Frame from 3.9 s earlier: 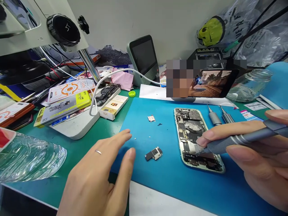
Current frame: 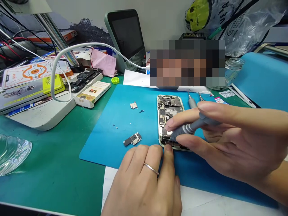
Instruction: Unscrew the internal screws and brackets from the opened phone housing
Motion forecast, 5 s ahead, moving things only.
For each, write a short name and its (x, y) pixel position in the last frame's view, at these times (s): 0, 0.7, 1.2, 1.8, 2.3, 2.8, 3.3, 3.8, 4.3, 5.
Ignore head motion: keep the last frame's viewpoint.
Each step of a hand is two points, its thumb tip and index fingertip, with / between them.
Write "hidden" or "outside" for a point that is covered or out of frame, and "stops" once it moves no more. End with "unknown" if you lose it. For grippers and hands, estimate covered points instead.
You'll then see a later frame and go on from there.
gray precision screwdriver: (190, 128) (192, 131) (192, 137) (190, 135) (191, 126) (196, 121) (212, 121) (216, 114) (207, 115) (195, 113)

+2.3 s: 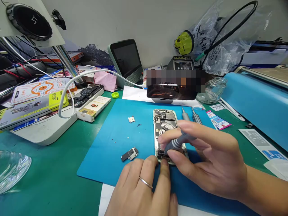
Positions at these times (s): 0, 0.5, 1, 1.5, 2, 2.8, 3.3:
gray precision screwdriver: (177, 143) (181, 139) (190, 140) (192, 134) (188, 133) (181, 131) (178, 129)
left hand: (156, 179)/(167, 162) (157, 180)/(167, 159) (176, 187)/(169, 156) (163, 181)/(163, 152) (141, 165)/(141, 139) (156, 173)/(161, 151) (159, 173)/(169, 156)
right hand: (172, 151)/(175, 123) (170, 144)/(175, 114) (177, 145)/(199, 116) (176, 138)/(201, 106) (174, 138)/(199, 104) (172, 134)/(182, 108) (170, 134)/(174, 114)

